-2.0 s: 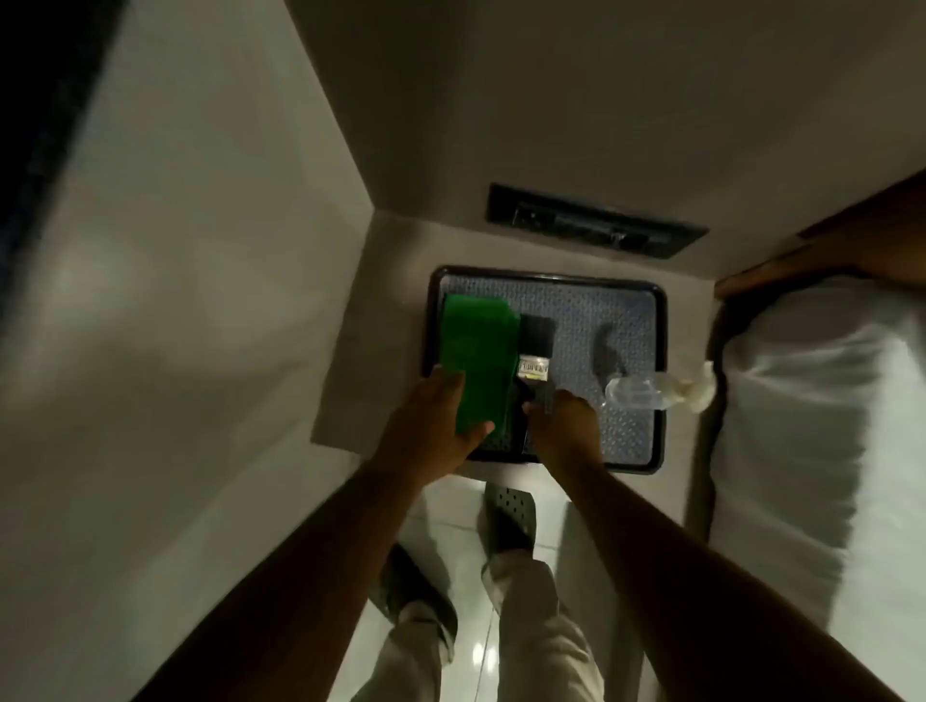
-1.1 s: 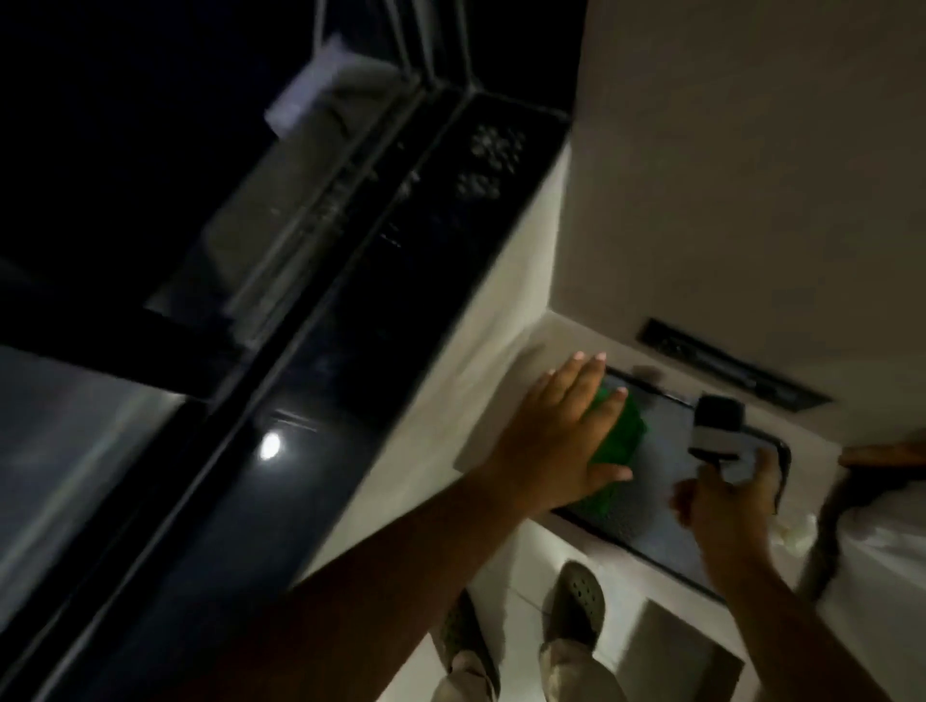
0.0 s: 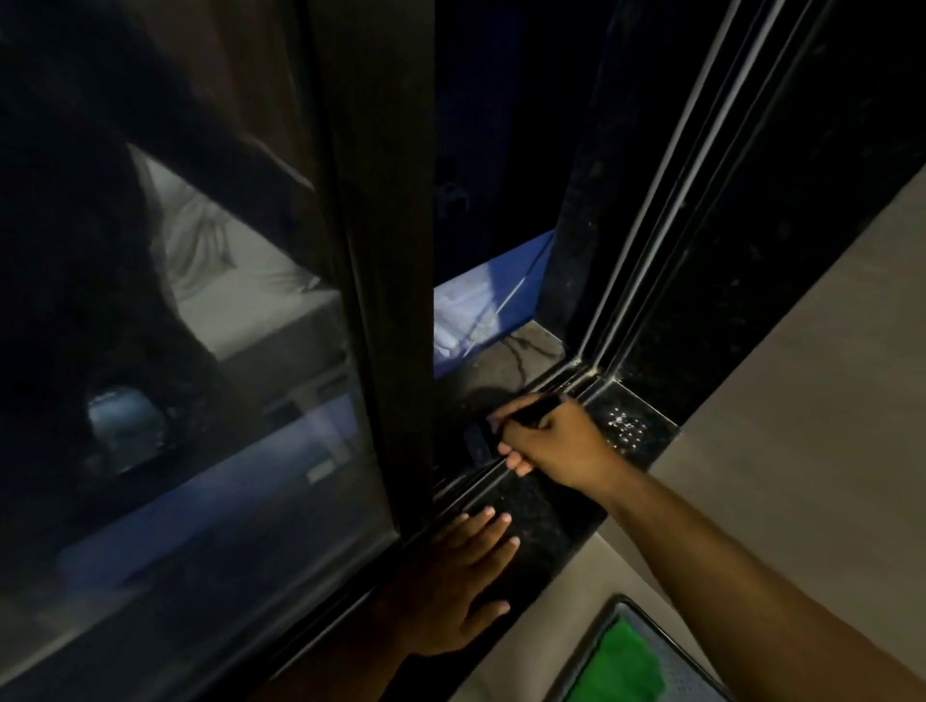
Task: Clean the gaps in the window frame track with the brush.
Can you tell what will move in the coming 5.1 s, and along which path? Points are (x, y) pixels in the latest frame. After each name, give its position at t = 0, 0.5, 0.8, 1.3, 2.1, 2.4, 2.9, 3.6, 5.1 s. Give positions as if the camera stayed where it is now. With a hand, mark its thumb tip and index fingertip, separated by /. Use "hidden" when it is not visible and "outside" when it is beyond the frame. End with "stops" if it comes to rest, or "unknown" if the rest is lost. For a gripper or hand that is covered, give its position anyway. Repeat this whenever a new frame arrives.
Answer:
black paintbrush with metal band: (499, 430) (492, 419) (581, 345) (561, 360) (523, 413) (579, 340) (497, 385) (555, 374) (544, 400)
right hand: (503, 430)/(491, 426) (488, 414)/(493, 425) (576, 351)/(588, 355) (551, 370)/(571, 374) (528, 370)/(530, 393) (576, 336)/(583, 348) (492, 351)/(484, 384) (543, 370)/(563, 387) (532, 400)/(551, 414)

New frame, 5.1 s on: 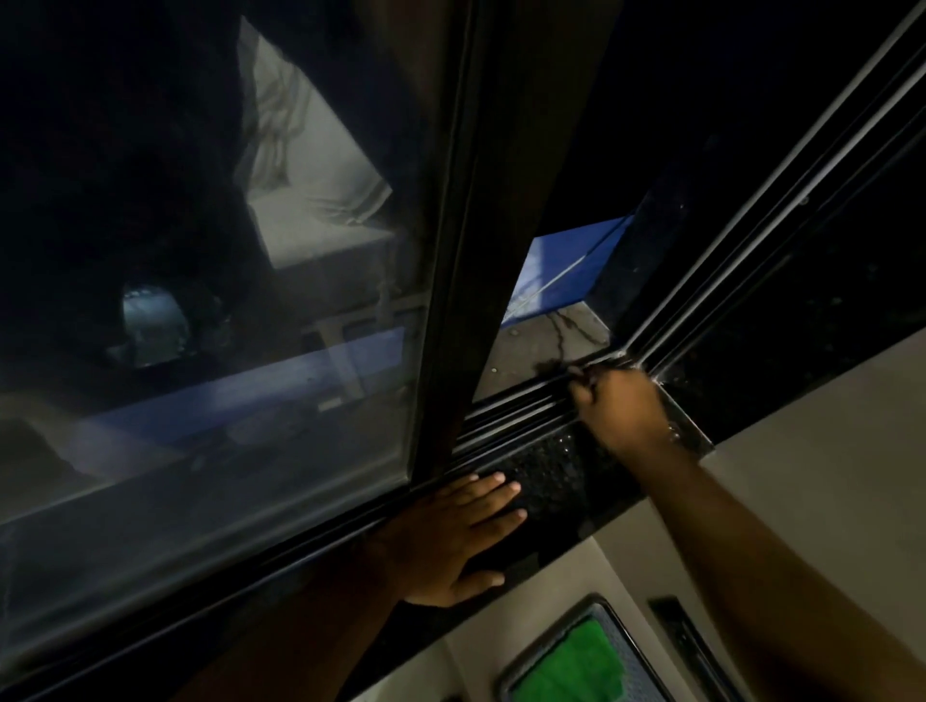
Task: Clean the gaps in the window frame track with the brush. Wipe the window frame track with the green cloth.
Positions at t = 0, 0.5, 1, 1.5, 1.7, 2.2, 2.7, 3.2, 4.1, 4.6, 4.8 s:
black paintbrush with metal band: (582, 382) (591, 470) (487, 520) (386, 569) (377, 582) (368, 569) stops
green cloth: (572, 669) (572, 669) (572, 669) (572, 669) (572, 669) (572, 669) (570, 683) outside (586, 484) (651, 453) (646, 471)
left hand: (502, 567)/(520, 504) (572, 457)/(594, 481) (465, 515)/(489, 524) (359, 572)/(378, 564) (348, 570)/(364, 551) outside/(607, 688) (562, 666)/(554, 664) (602, 662)/(575, 679) (535, 526)/(526, 500) (546, 526)/(535, 481) (547, 525)/(535, 481)
right hand: (573, 378)/(588, 397) (594, 492)/(595, 463) (510, 542)/(492, 549) (394, 586)/(385, 605) (399, 607)/(392, 641) outside (583, 694)/outside (622, 697)/(619, 689) (575, 447)/(604, 424) (639, 422)/(655, 392) (642, 441)/(685, 434)

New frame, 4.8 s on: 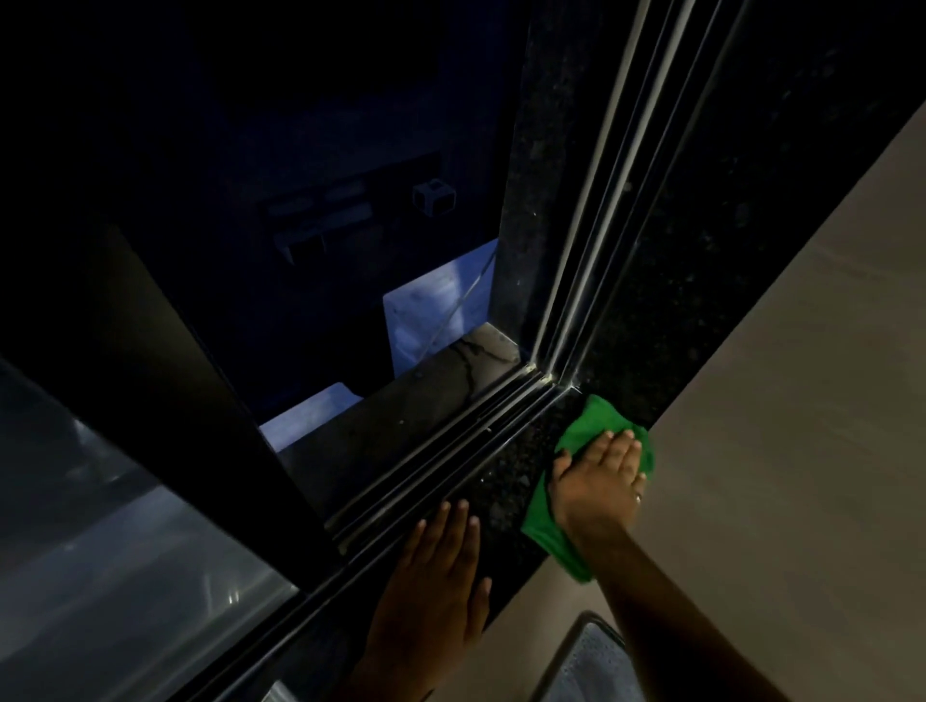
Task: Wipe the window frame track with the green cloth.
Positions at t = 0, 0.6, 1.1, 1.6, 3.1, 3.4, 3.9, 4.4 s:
green cloth: (584, 482) (584, 473) (574, 473) (573, 480) (545, 501) (495, 540) (500, 546) (490, 554)
left hand: (481, 581)/(466, 531) (485, 584)/(469, 528) (483, 580)/(470, 525) (484, 572)/(470, 527) (573, 500)/(558, 458) (517, 568)/(503, 514) (524, 545)/(521, 485) (513, 552)/(515, 492)
right hand: (566, 456)/(610, 435) (553, 459)/(556, 413) (563, 439)/(619, 428) (539, 464)/(544, 417) (578, 428)/(576, 396) (560, 447)/(573, 398) (569, 440)/(573, 403) (557, 441)/(573, 403)

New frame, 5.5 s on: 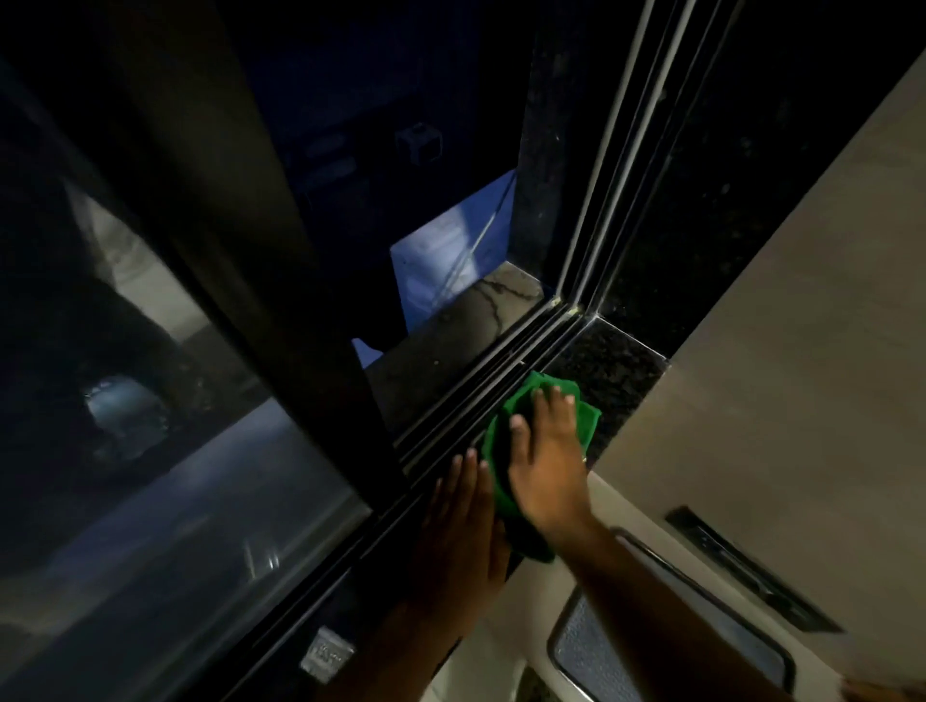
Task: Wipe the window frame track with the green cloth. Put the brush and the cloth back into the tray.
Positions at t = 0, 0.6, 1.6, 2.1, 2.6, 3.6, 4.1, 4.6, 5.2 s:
black paintbrush with metal band: (327, 656) (327, 656) hidden hidden hidden (365, 595) (379, 571) (575, 623) (654, 660)
green cloth: (537, 457) (610, 374) (626, 396) (698, 531) (625, 611) (617, 613) stops
left hand: (496, 512)/(482, 474) (509, 535)/(507, 473) (572, 411)/(568, 402) (691, 514)/(673, 517) (611, 611)/(600, 594) outside/(310, 694) (333, 667)/(335, 659) (578, 671)/(578, 674) (663, 671)/(681, 678)
right hand: (518, 417)/(537, 392) (577, 363)/(594, 332) (640, 389)/(642, 399) (704, 531)/(699, 522) (634, 617)/(644, 616) outside (380, 686)/(399, 700) outside (706, 682)/(688, 674)

